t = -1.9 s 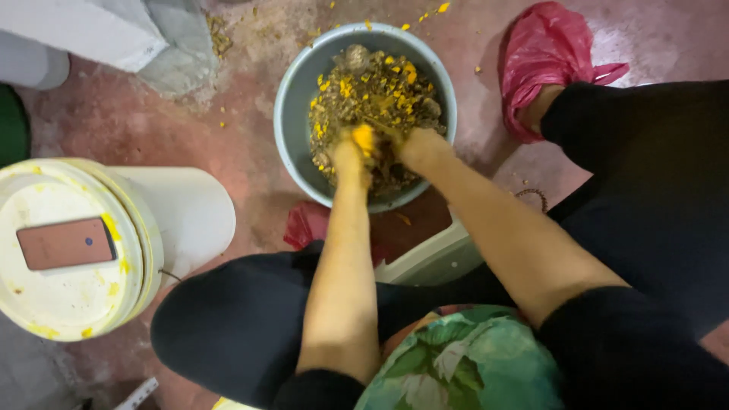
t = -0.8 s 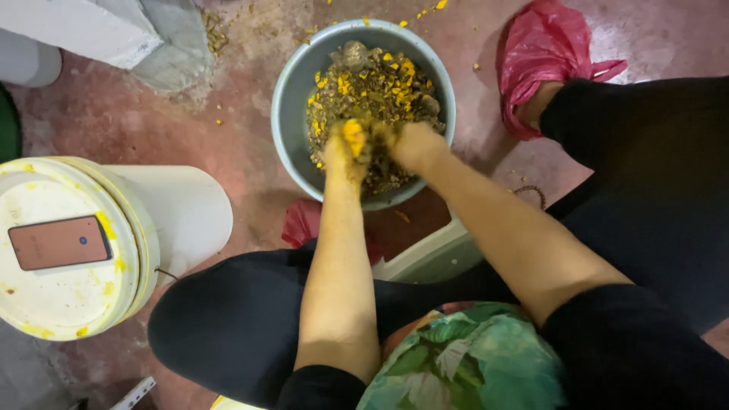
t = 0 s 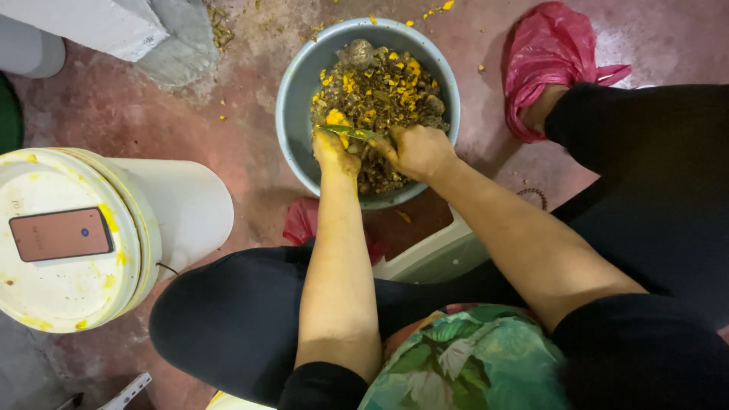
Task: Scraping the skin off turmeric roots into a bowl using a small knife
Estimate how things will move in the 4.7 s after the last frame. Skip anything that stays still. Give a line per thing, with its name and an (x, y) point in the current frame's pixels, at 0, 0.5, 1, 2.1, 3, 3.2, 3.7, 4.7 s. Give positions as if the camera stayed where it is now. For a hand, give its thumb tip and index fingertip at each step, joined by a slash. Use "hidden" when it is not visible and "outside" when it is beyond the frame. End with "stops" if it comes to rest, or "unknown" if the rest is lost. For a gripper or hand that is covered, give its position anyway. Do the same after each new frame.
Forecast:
partly peeled turmeric root: (338, 125) (340, 126) (342, 127) (341, 128) (340, 121) (342, 121) (392, 135) (356, 131)
small knife: (354, 133) (354, 132) (350, 133) (354, 131) (355, 131) (355, 131) (399, 109) (371, 128)
left hand: (323, 111)/(336, 117) (322, 112)/(336, 116) (320, 119)/(341, 123) (320, 116)/(334, 122) (326, 104)/(327, 115) (329, 100)/(329, 110) (384, 123)/(390, 131) (348, 127)/(358, 128)
right hand: (376, 141)/(401, 147) (379, 144)/(397, 147) (372, 141)/(397, 150) (382, 142)/(401, 148) (380, 140)/(400, 148) (378, 140)/(400, 148) (404, 118)/(418, 135) (386, 140)/(398, 147)

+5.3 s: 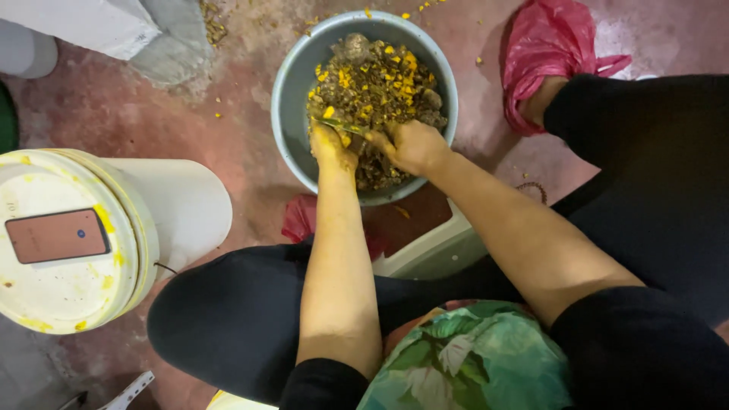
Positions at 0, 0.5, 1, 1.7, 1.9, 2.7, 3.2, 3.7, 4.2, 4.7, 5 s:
partly peeled turmeric root: (336, 125) (328, 125) (326, 129) (332, 128) (378, 134) (363, 127) (333, 118) (361, 128) (336, 126) (339, 126) (356, 134)
small knife: (349, 129) (347, 137) (348, 138) (350, 135) (387, 120) (385, 117) (342, 128) (380, 123) (350, 130) (346, 132) (376, 130)
left hand: (316, 108)/(327, 117) (309, 106)/(325, 122) (316, 112)/(322, 125) (325, 113)/(328, 123) (363, 104)/(372, 116) (353, 104)/(364, 114) (315, 95)/(335, 100) (353, 112)/(364, 115) (310, 112)/(335, 110) (321, 119)/(342, 119) (350, 117)/(367, 124)
right hand: (371, 132)/(393, 144) (371, 143)/(387, 140) (372, 146)/(387, 141) (371, 144)/(394, 145) (394, 122)/(412, 136) (390, 122)/(409, 135) (367, 138)/(387, 146) (389, 134)/(409, 141) (375, 137)/(393, 144) (371, 142)/(393, 150) (387, 144)/(400, 149)

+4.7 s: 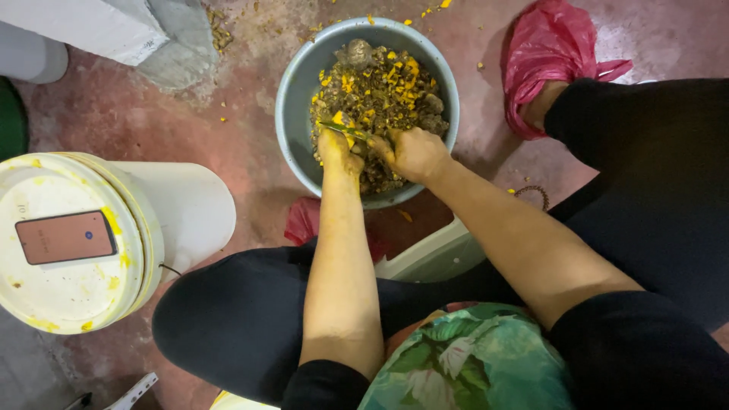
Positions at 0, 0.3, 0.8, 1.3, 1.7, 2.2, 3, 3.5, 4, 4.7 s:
partly peeled turmeric root: (343, 128) (359, 135) (341, 122) (366, 129) (344, 129) (348, 121) (370, 128) (353, 130) (373, 126) (339, 117)
small knife: (350, 132) (380, 131) (344, 132) (398, 106) (363, 121) (350, 131) (411, 108) (360, 124) (407, 126) (396, 113)
left hand: (325, 120)/(346, 120) (353, 118)/(371, 125) (328, 113)/(341, 116) (352, 106)/(370, 116) (333, 110)/(345, 114) (341, 108)/(349, 115) (367, 114)/(378, 129) (324, 118)/(341, 115) (359, 106)/(355, 109) (323, 94)/(332, 102)
right hand: (374, 142)/(396, 150) (390, 146)/(403, 151) (373, 140)/(394, 144) (402, 107)/(419, 118) (384, 129)/(400, 136) (377, 142)/(399, 144) (409, 116)/(421, 119) (383, 132)/(405, 139) (406, 123)/(418, 138) (393, 112)/(409, 132)

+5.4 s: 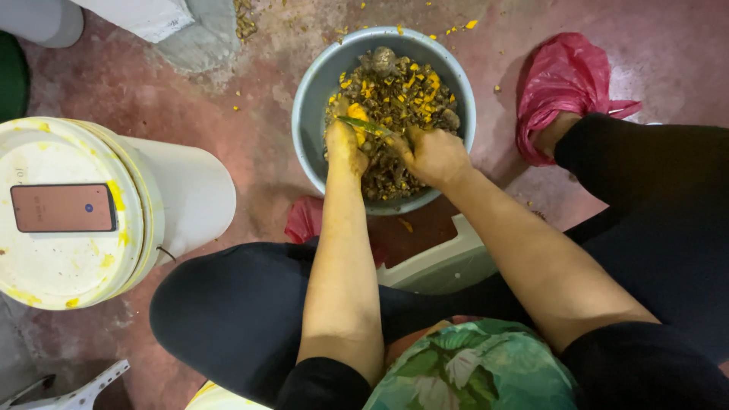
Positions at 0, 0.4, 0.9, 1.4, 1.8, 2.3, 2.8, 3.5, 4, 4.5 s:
partly peeled turmeric root: (358, 120) (364, 123) (376, 130) (347, 109) (352, 111) (363, 118) (342, 112) (366, 115) (366, 131) (323, 128)
small knife: (368, 126) (399, 116) (369, 118) (395, 105) (360, 115) (354, 120) (370, 110) (360, 107) (377, 122) (384, 130)
left hand: (342, 100)/(357, 112) (354, 98)/(366, 113) (363, 106)/(379, 122) (340, 89)/(355, 106) (338, 80)/(357, 95) (350, 95)/(369, 106) (320, 95)/(345, 103) (351, 97)/(363, 112) (355, 107)/(353, 109) (312, 104)/(325, 114)
right hand: (392, 140)/(414, 147) (406, 127)/(414, 137) (395, 134)/(410, 136) (407, 124)/(422, 139) (390, 134)/(405, 135) (380, 133)/(400, 140) (384, 122)/(399, 135) (387, 124)/(402, 133) (402, 128)/(413, 145) (379, 134)/(393, 146)

